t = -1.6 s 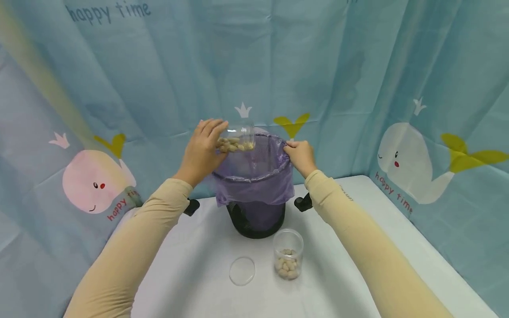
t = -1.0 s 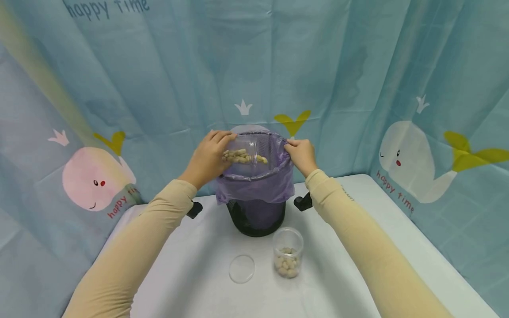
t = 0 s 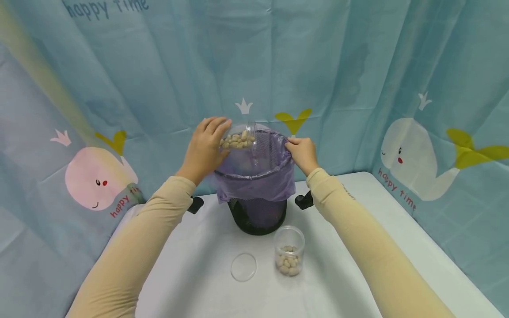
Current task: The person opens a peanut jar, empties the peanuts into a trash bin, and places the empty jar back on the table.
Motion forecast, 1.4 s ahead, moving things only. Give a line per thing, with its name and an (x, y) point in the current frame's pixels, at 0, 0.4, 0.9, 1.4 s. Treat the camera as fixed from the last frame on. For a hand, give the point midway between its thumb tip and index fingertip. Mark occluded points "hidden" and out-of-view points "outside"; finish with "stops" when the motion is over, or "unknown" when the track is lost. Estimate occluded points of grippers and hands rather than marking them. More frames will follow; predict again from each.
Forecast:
clear plastic jar: (236, 137) (235, 139) (236, 140) (239, 149)

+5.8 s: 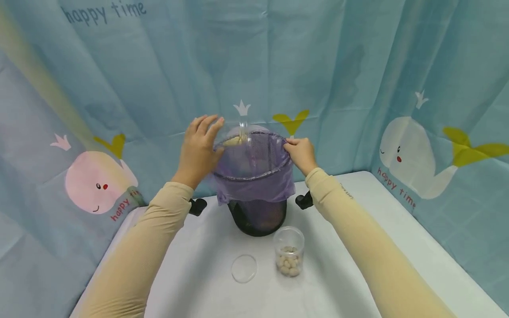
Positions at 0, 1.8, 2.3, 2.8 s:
clear plastic jar: (231, 134) (236, 144) hidden hidden

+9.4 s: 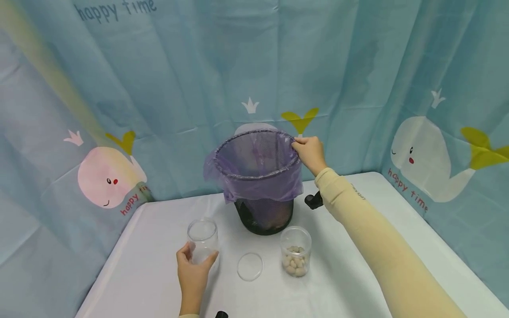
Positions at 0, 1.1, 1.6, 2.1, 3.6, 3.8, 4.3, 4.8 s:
clear plastic jar: (203, 242) (205, 248) (203, 251) stops
left hand: (196, 250) (197, 256) (197, 259) (197, 260) (210, 290) (220, 288) (238, 281) (256, 272)
right hand: (288, 140) (289, 140) (288, 140) (288, 140) (296, 142) (303, 147) (324, 174) (321, 204)

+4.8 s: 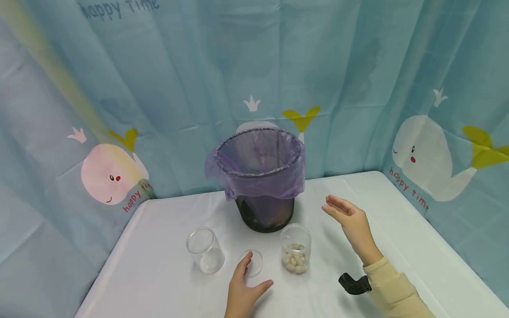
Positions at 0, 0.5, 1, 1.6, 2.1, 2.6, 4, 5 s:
clear plastic jar with peanuts: (295, 250) (295, 250) (295, 250) (295, 250) (295, 250) (296, 250) (282, 238) (285, 238)
left hand: (257, 269) (272, 263) (281, 260) (288, 257) (292, 258) (293, 256) (274, 245) (274, 246)
right hand: (322, 202) (311, 217) (303, 230) (299, 234) (296, 238) (294, 239) (293, 228) (293, 226)

